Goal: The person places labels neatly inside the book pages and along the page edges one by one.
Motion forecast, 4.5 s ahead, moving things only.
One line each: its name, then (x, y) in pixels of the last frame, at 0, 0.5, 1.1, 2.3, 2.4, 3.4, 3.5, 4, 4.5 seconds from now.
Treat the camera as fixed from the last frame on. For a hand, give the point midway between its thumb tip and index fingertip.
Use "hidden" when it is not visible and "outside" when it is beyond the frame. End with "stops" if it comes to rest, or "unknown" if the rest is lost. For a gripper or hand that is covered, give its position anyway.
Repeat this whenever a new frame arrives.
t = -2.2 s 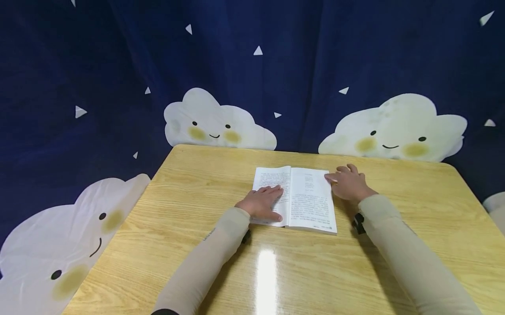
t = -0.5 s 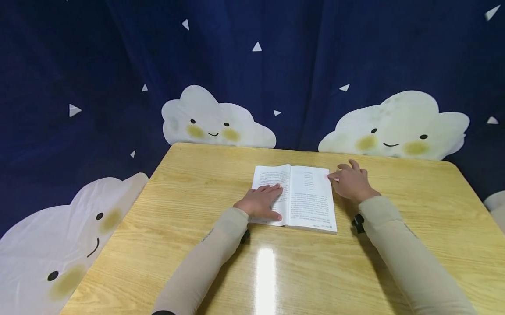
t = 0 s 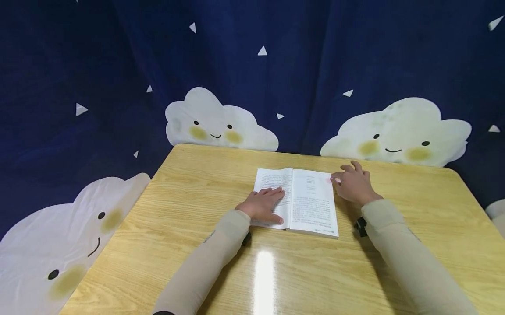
right hand: (333, 179) (329, 181) (342, 183) (370, 186) (371, 188) (372, 200) stops

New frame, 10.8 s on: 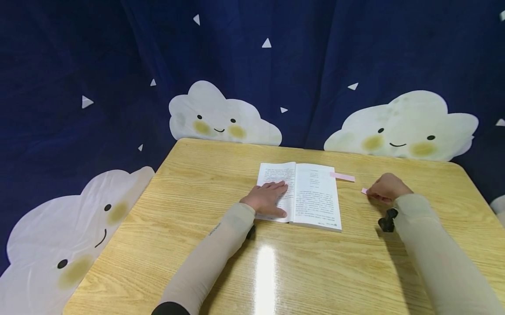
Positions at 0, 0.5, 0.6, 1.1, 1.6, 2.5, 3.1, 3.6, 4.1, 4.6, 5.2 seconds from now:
pink sticky label: (365, 191) (365, 191) (366, 191) (366, 191) (366, 190) (365, 190) (365, 190) (366, 191) (369, 189) (364, 189) (345, 189)

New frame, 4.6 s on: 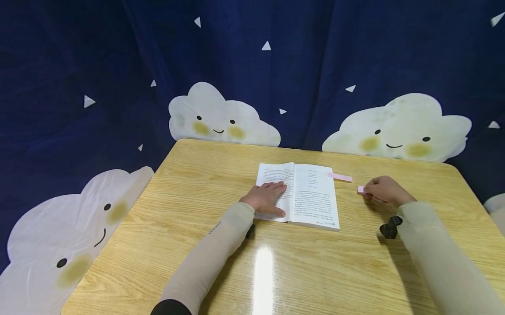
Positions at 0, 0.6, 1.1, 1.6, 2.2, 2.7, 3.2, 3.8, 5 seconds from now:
pink sticky label: (361, 189) (343, 189) (336, 191) stops
right hand: (365, 192) (347, 191) (342, 193) (337, 195) (338, 197) (337, 197) (337, 195) (337, 195) (343, 195)

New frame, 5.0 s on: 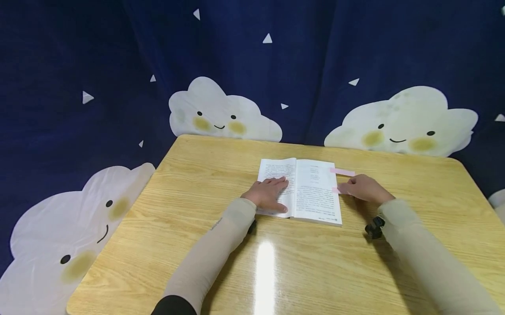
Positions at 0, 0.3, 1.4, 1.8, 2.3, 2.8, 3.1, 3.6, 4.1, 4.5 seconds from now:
right hand: (345, 191) (340, 187) (338, 193) (339, 194) (339, 193) (339, 194) stops

